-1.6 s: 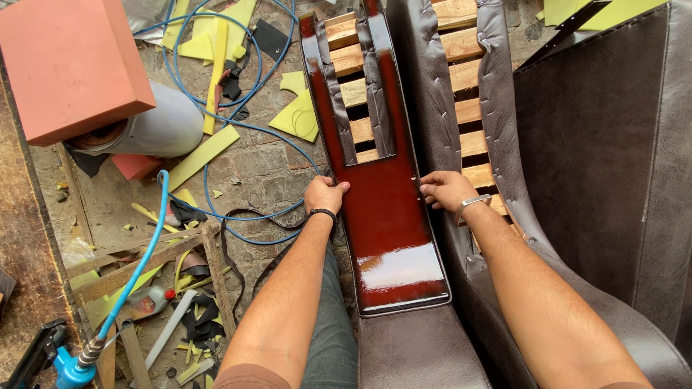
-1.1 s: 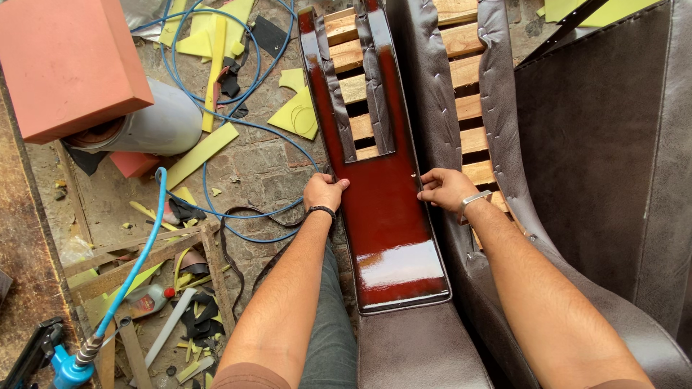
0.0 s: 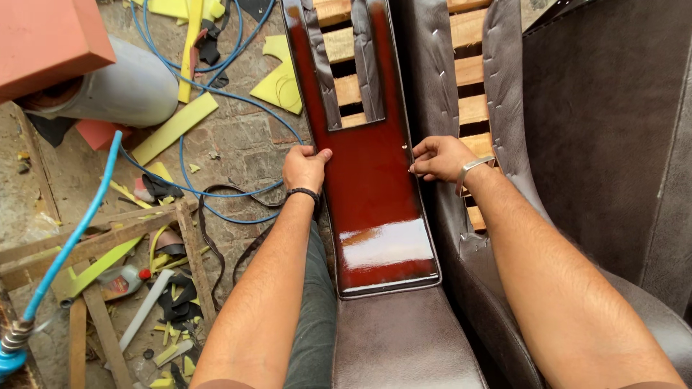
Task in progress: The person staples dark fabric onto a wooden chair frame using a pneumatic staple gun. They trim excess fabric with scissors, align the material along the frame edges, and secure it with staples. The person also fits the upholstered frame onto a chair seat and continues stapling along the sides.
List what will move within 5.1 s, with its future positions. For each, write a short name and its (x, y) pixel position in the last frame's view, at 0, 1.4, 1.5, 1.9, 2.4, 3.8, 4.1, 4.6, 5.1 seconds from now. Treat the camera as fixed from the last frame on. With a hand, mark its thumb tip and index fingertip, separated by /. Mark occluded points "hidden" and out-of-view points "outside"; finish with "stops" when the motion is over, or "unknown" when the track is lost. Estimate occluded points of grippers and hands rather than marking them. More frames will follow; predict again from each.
left hand: (327, 152)/(311, 153) (322, 156)/(311, 156) (322, 157)/(313, 156) (323, 159)/(316, 155) (326, 168)/(319, 159) stops
right hand: (414, 166)/(412, 157) (406, 150)/(413, 167) (408, 144)/(415, 165) (409, 154)/(415, 165) (415, 160)/(415, 162) (418, 169)/(414, 158) (414, 169)/(413, 160) (409, 172)/(412, 162) (410, 175)/(412, 167)

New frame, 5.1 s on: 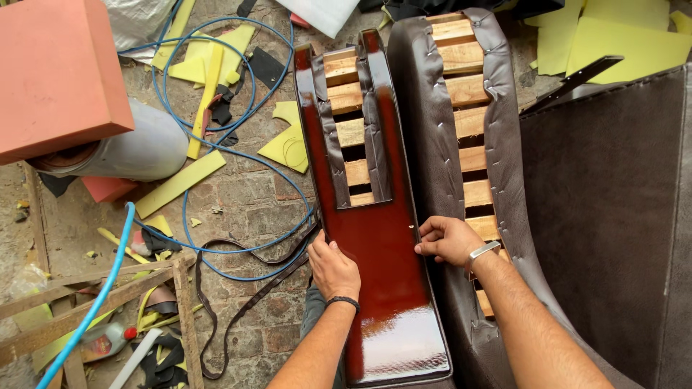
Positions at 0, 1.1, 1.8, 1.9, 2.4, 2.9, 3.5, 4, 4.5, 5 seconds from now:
glossy red wooden frame with piping: (374, 242) (351, 200) (357, 199) (357, 200) (381, 208) (387, 225) stops
left hand: (333, 241)/(322, 231) (329, 86)/(297, 83) (331, 94)/(300, 82) (330, 91)/(301, 79) (385, 212)/(374, 180) (379, 194)/(371, 165) stops
right hand: (418, 248)/(419, 238) (395, 134)/(411, 126) (386, 149)/(417, 131) (387, 150)/(416, 131) (381, 139)/(406, 110) (414, 245)/(422, 226) (417, 220)/(423, 210) (422, 229)/(413, 206) (420, 227)/(421, 225) (419, 228)/(423, 225)

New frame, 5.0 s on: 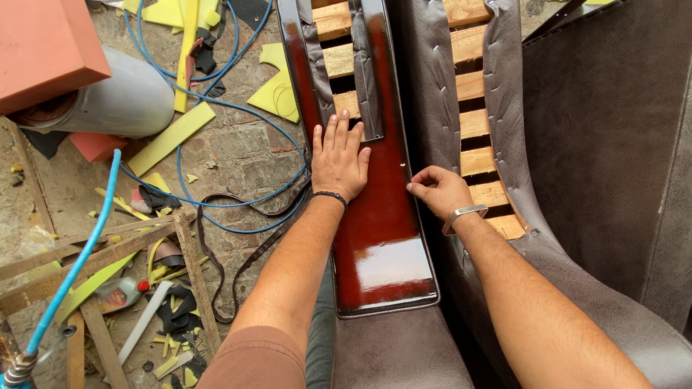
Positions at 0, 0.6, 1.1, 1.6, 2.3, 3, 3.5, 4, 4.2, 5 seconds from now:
glossy red wooden frame with piping: (377, 186) (383, 180) (363, 176) stops
left hand: (367, 149)/(358, 122) (373, 144)/(364, 116) (289, 255)/(286, 230) outside outside outside outside outside outside (580, 359)/(597, 310)
right hand: (411, 188)/(415, 186) (422, 182)/(421, 178) (394, 330)/(393, 293) (361, 380)/(367, 347) (282, 359)/(294, 322) outside outside outside outside outside

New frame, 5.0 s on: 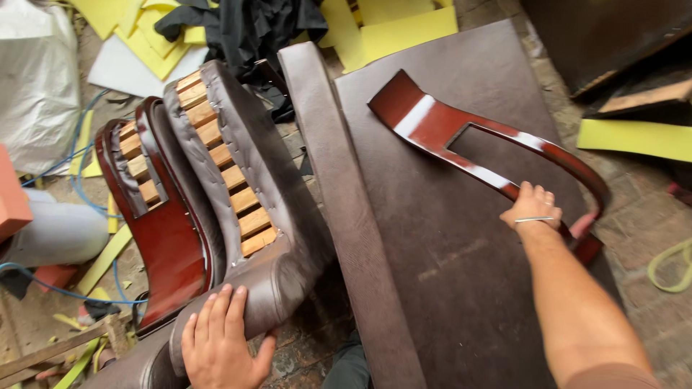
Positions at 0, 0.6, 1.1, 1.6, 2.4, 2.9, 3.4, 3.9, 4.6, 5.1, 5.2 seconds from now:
curved red wooden frame with bare underside: (492, 151) (529, 138) outside outside outside outside outside outside outside outside outside
left hand: (270, 337)/(239, 289) (280, 354)/(242, 299) outside outside outside outside outside outside outside outside outside
right hand: (509, 217)/(526, 189) (536, 220)/(551, 214) outside/(21, 346) outside outside outside outside outside outside outside outside/(21, 313)

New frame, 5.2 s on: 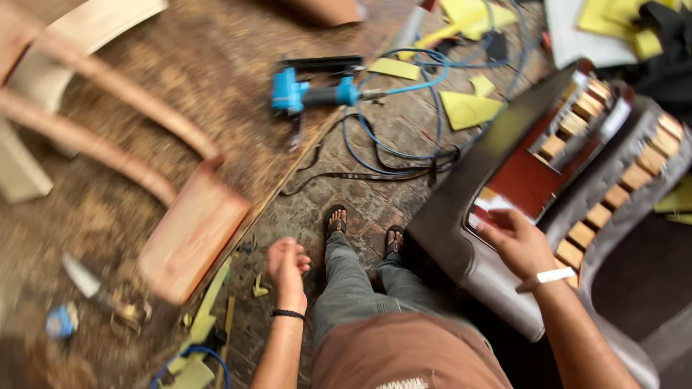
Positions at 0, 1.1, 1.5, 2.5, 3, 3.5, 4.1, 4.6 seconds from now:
long dark fabric strip: (351, 176) (359, 212) (389, 218) (363, 299) (214, 292) (233, 275) (211, 233) (206, 234)
left hand: (290, 242)/(291, 241) (380, 225)/(375, 219) (388, 220)/(387, 218) (312, 358)/(294, 300) (118, 361)/(133, 339) (194, 297)/(202, 274) (217, 269)/(239, 257) (203, 246)/(229, 229)

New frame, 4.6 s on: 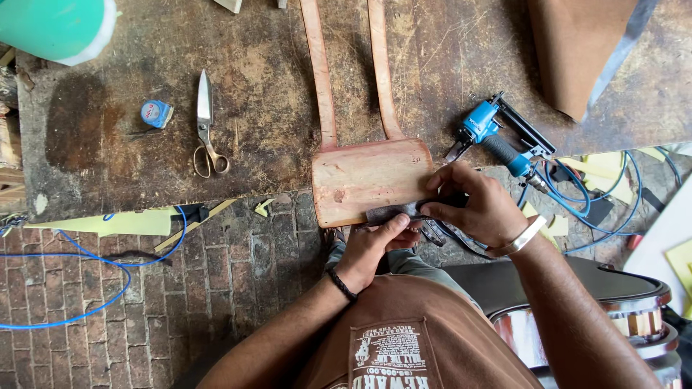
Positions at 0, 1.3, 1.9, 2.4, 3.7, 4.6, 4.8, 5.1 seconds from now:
curved red wooden frame with bare underside: (362, 138) (365, 138) (368, 154) (365, 169) (466, 116) stops
long dark fabric strip: (405, 211) (412, 215) (419, 214) (411, 226) (436, 201) (434, 165) stops
blue pneumatic staple gun: (501, 136) (498, 134) (506, 272) (478, 289) (571, 93) stops
left hand: (400, 218)/(410, 215) (401, 218)/(407, 220) (411, 222)/(420, 226) (413, 228)/(422, 235) (426, 207)/(429, 207) (457, 174)/(437, 172) (455, 164)/(434, 176) (449, 165)/(437, 175)
right hand: (426, 212)/(434, 188) (475, 159)/(509, 133) (485, 302)/(487, 279) (458, 310)/(463, 297) (465, 197)/(456, 196) (465, 158)/(456, 147) (453, 142)/(443, 136) (445, 146)/(434, 137)

